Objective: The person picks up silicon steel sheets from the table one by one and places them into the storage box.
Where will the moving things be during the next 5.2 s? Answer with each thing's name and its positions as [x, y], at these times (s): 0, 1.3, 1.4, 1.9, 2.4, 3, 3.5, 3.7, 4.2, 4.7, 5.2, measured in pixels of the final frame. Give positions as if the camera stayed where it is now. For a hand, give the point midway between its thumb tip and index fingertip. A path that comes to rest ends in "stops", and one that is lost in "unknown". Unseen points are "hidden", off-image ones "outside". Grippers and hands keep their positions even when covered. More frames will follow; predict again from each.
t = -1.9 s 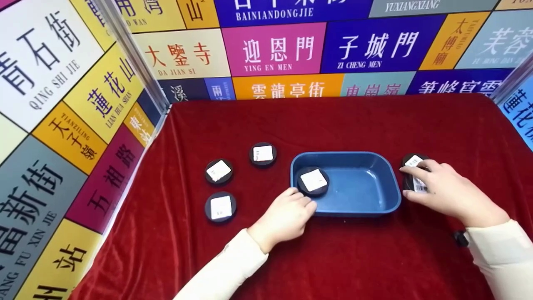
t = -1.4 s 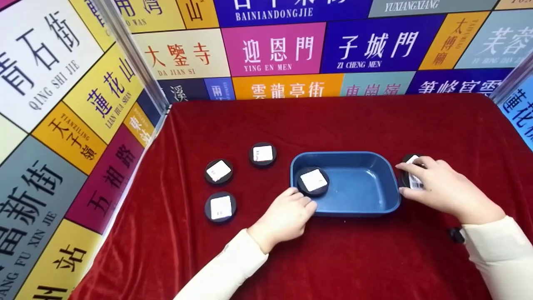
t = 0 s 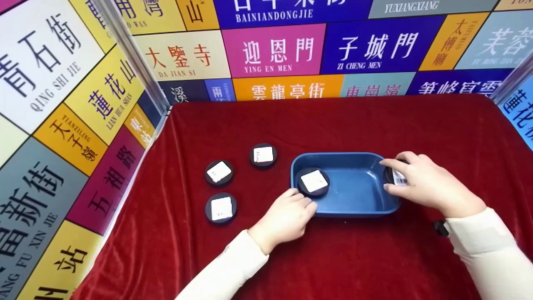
black round silicon steel sheet with white label: [399, 176] [382, 174] [380, 174] [373, 173] [368, 172] [359, 171] [353, 171] [351, 170] [343, 171] [337, 171] [332, 170]
right hand: [388, 172] [372, 170] [370, 170] [364, 170] [359, 170] [349, 168] [344, 167] [342, 167] [335, 169] [331, 170] [326, 169]

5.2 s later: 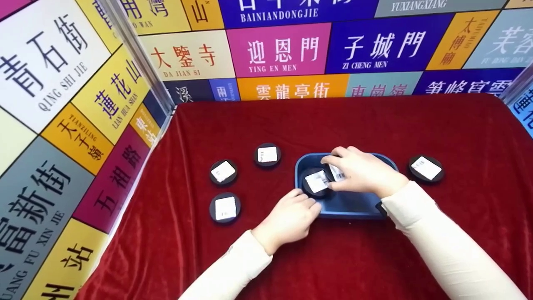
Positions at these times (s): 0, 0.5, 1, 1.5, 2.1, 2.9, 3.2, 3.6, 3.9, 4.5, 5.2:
black round silicon steel sheet with white label: [336, 171] [332, 170] [329, 170] [322, 173] [318, 176] stops
right hand: [331, 170] [326, 170] [323, 170] [318, 174] [315, 177] [312, 179] [312, 179] [311, 179] [311, 179] [311, 178] [316, 175]

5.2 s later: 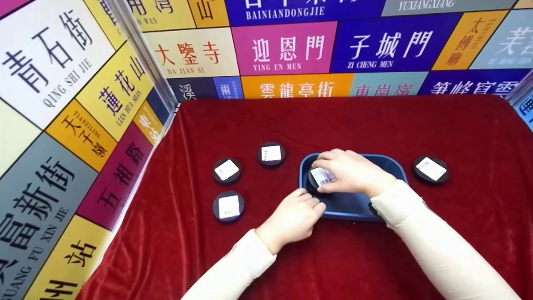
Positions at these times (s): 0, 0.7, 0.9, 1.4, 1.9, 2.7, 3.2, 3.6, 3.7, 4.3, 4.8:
right hand: [321, 175] [333, 174] [336, 174] [346, 175] [352, 175] [364, 174] [372, 173] [376, 173] [378, 173] [380, 175] [384, 175]

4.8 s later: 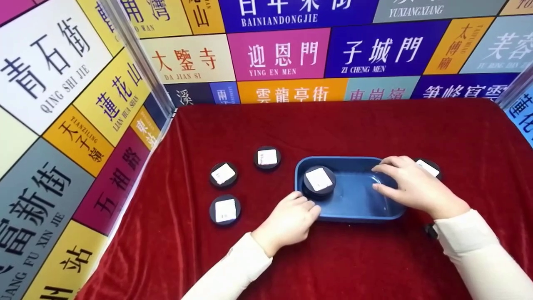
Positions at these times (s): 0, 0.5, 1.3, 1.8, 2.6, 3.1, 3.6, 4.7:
right hand: [378, 177] [380, 176] [384, 176] [389, 173] [398, 173] [402, 169] [406, 169] [414, 171]

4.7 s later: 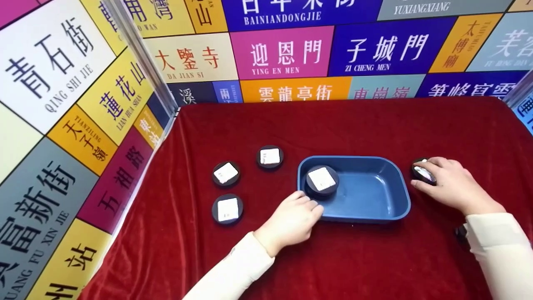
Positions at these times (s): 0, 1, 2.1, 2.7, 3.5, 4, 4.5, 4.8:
black round silicon steel sheet with white label: [426, 172] [426, 171] [423, 170] [424, 171] [423, 169] [420, 167] [413, 166] [409, 166]
right hand: [419, 171] [417, 167] [413, 164] [415, 165] [414, 166] [409, 164] [401, 163] [398, 164]

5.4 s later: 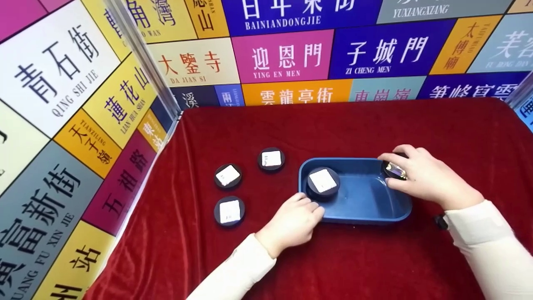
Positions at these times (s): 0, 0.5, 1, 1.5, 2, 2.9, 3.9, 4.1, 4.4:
black round silicon steel sheet with white label: [397, 168] [388, 169] [383, 169] [374, 169] [368, 170] [358, 171] [348, 171] [347, 172] [343, 172]
right hand: [388, 166] [380, 167] [374, 167] [365, 167] [360, 168] [350, 170] [340, 170] stops

